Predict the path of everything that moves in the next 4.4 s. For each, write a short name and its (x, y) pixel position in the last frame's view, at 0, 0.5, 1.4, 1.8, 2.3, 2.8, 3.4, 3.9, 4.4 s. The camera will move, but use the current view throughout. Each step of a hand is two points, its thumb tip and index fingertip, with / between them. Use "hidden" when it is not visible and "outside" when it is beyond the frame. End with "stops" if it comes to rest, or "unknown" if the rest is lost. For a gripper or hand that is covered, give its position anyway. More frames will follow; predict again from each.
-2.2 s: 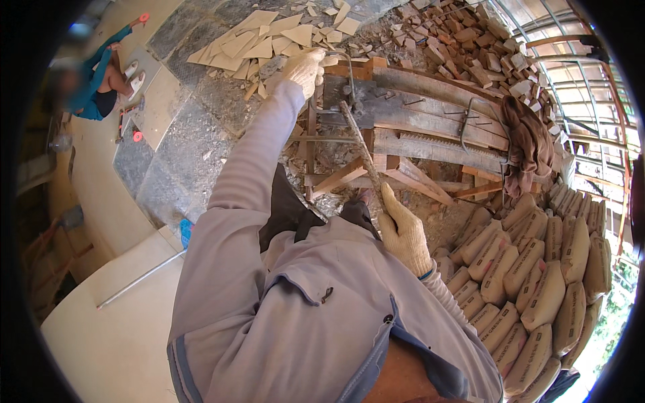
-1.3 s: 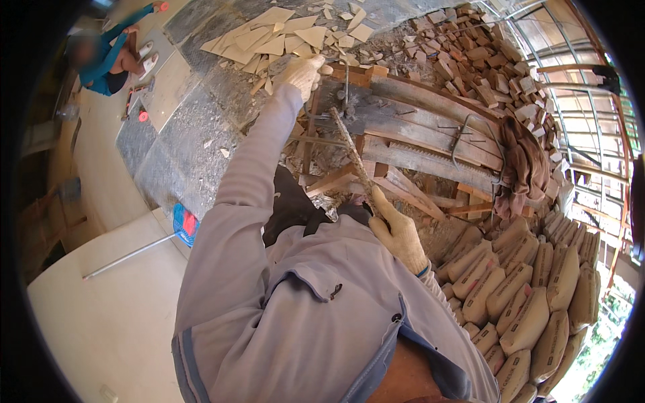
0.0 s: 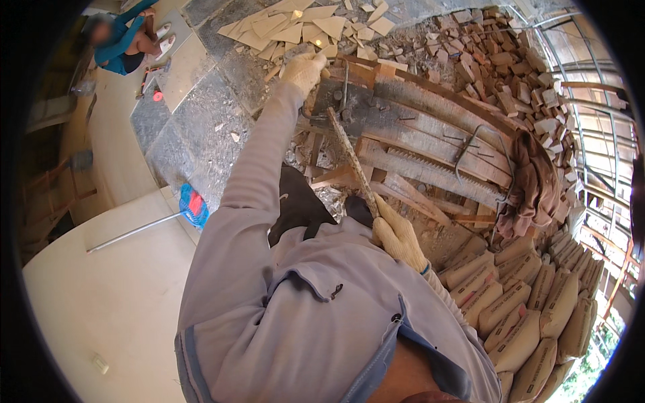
long ribbed steel bending bar: (355, 161) (349, 167) (362, 159) (355, 160) (389, 176) (402, 174) (405, 176) (396, 185) (362, 173)
thin rebar bent into a stirrup: (342, 60) (342, 54) (330, 52) (344, 48) (369, 68) (342, 89) (322, 56) (326, 44) (315, 48)
left hand: (325, 56)/(329, 67) (324, 50)/(327, 55) (314, 52)/(318, 62) (327, 38)/(331, 50) (363, 66)/(362, 63) (347, 138)/(340, 130) (323, 101)/(313, 86) (313, 69)/(310, 73) (314, 84)/(314, 86)
right hand: (378, 223)/(375, 199) (368, 222)/(364, 203) (397, 213)/(384, 192) (375, 217)/(371, 193) (399, 245)/(394, 220) (418, 237)/(415, 215) (420, 232)/(414, 213) (409, 236)/(403, 218) (389, 232)/(382, 213)

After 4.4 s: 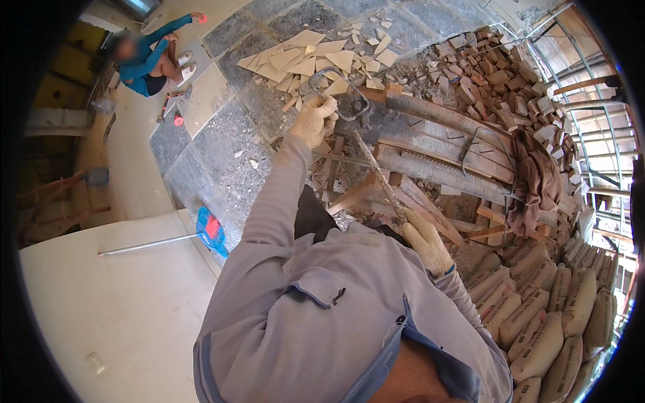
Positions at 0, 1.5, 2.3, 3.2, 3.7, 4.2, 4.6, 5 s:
thin rebar bent into a stirrup: (335, 71) (335, 101) (337, 97) (338, 91) (337, 99) (332, 100) (328, 98) (323, 103)
left hand: (334, 101)/(334, 103) (316, 112)/(323, 117) (313, 90)/(316, 94) (315, 85)/(322, 91) (306, 86)/(313, 94) (293, 95)/(308, 100) (289, 105)/(299, 116) (284, 115)/(296, 129)
right hand: (408, 226)/(400, 212) (394, 219)/(384, 219) (390, 220)/(381, 208) (385, 220)/(378, 222) (396, 245)/(387, 238) (416, 235)/(407, 229) (424, 229)/(414, 224) (434, 221)/(424, 218)

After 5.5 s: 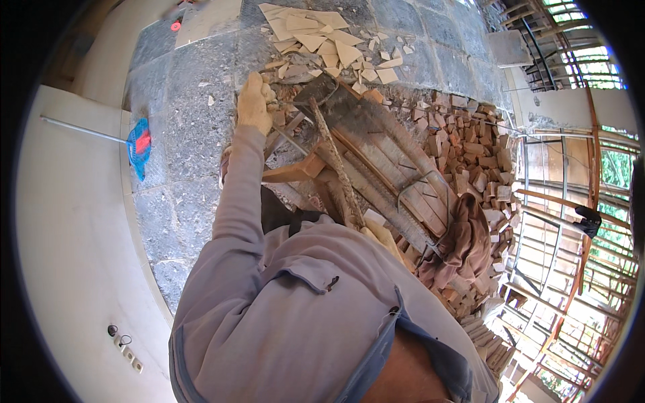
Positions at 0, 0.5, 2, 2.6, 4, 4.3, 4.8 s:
long ribbed steel bending bar: (338, 162) (334, 162) (363, 167) (362, 165) (307, 163) (312, 162) (326, 166)
thin rebar bent into a stirrup: (297, 76) (302, 73) (322, 79) (327, 58) (329, 69) (329, 64) (321, 63)
left hand: (256, 73)/(267, 79) (253, 75)/(265, 80) (292, 65)/(293, 66) (321, 41)/(315, 49) (324, 52)/(321, 50) (326, 51)/(325, 49) (320, 52)/(313, 58)
right hand: (365, 230)/(355, 223) (361, 230)/(352, 223) (356, 248)/(351, 245) (348, 240)/(339, 236) (305, 235)/(300, 232) (313, 234)/(308, 232) (337, 233)/(331, 233)

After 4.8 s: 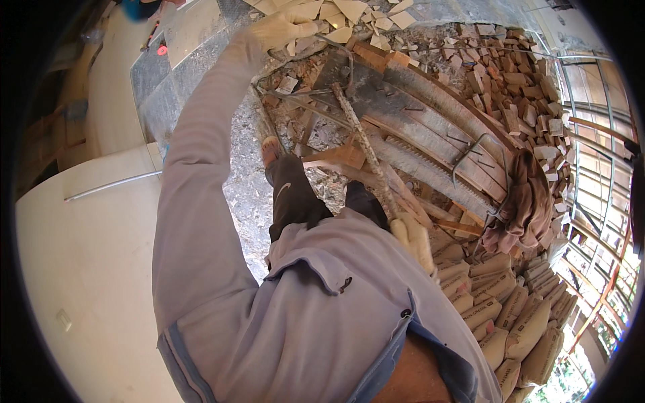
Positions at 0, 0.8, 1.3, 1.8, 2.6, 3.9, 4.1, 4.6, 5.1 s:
long ribbed steel bending bar: (368, 150) (357, 147) (336, 153) (341, 154) (348, 159) (430, 115) (415, 124) (408, 148) (401, 152)
thin rebar bent into a stirrup: (324, 39) (323, 33) (339, 35) (335, 37) (324, 36) outside (334, 2) (348, 2) (364, 13)
left hand: (318, 29)/(313, 36) (318, 21)/(316, 22) (337, 22)/(331, 29) (333, 25)/(319, 28) (323, 27)/(313, 35) (271, 8)/(284, 20) (293, 49)/(304, 57) (305, 40)/(314, 48) (318, 40)/(311, 49)
right hand: (395, 220)/(389, 219) (382, 225)/(375, 223) (337, 232)/(333, 229) (356, 231)/(352, 230) (378, 229)/(374, 227) (432, 215)/(426, 214) (437, 214)/(434, 215) (438, 230)/(443, 229) (426, 230)/(430, 229)

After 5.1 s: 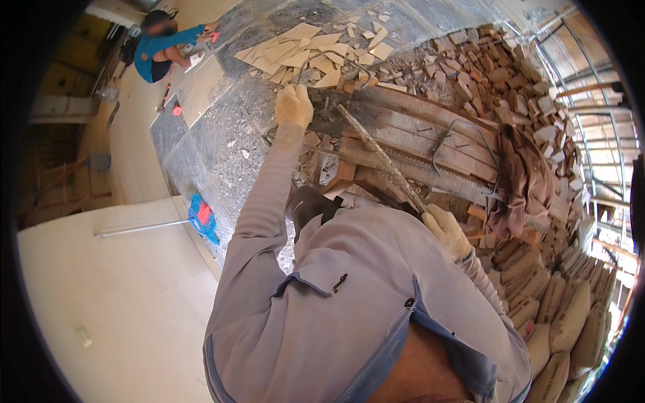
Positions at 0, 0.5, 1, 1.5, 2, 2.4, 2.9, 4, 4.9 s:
long ribbed steel bending bar: (383, 157) (379, 150) (375, 148) (364, 158) (379, 164) (372, 162) (365, 160) (343, 170) (361, 174)
thin rebar bent into a stirrup: (331, 51) (343, 51) (341, 52) (352, 67) (384, 74) (388, 71) (382, 65) stops
left hand: (300, 83)/(298, 92) (309, 77)/(304, 83) (304, 79)/(305, 85) (316, 78)/(314, 80) (368, 60)/(369, 69) (366, 56)/(368, 62) (365, 54)/(362, 62) (368, 55)/(370, 63) (354, 56)/(359, 65)
right hand: (424, 223)/(428, 222) (420, 212)/(425, 212) (413, 208)/(415, 206) (389, 228)/(391, 226) (402, 217)/(402, 230) (391, 222)/(392, 234) (382, 223)/(382, 235) (327, 231)/(324, 242) (352, 240)/(351, 251)

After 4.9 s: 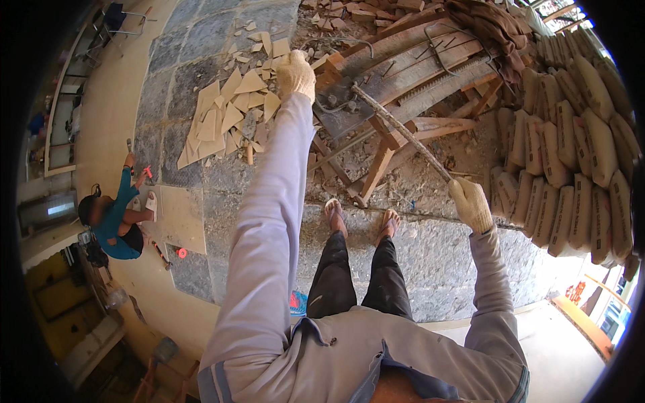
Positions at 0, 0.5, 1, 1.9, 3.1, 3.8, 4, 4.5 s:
long ribbed steel bending bar: (405, 132) (392, 143) (402, 118) (403, 106) (402, 93) (396, 105) (400, 95) (401, 95)
thin rebar bent into a stirrup: (324, 42) (323, 43) (293, 55) (274, 72) (265, 84) (271, 93) (273, 68) (262, 83)
left hand: (297, 54)/(307, 58) (297, 52)/(302, 62) (278, 82)/(287, 81) (271, 102)/(280, 103) (270, 112)/(278, 116) (258, 121)/(285, 118) (246, 66)/(271, 71) (250, 97)/(262, 95)
right hand: (453, 182)/(456, 192) (432, 196)/(430, 206) (459, 170)/(461, 180) (467, 135)/(465, 137) (466, 109)/(471, 115) (458, 124)/(462, 131) (465, 110)/(471, 116) (468, 106)/(474, 114)

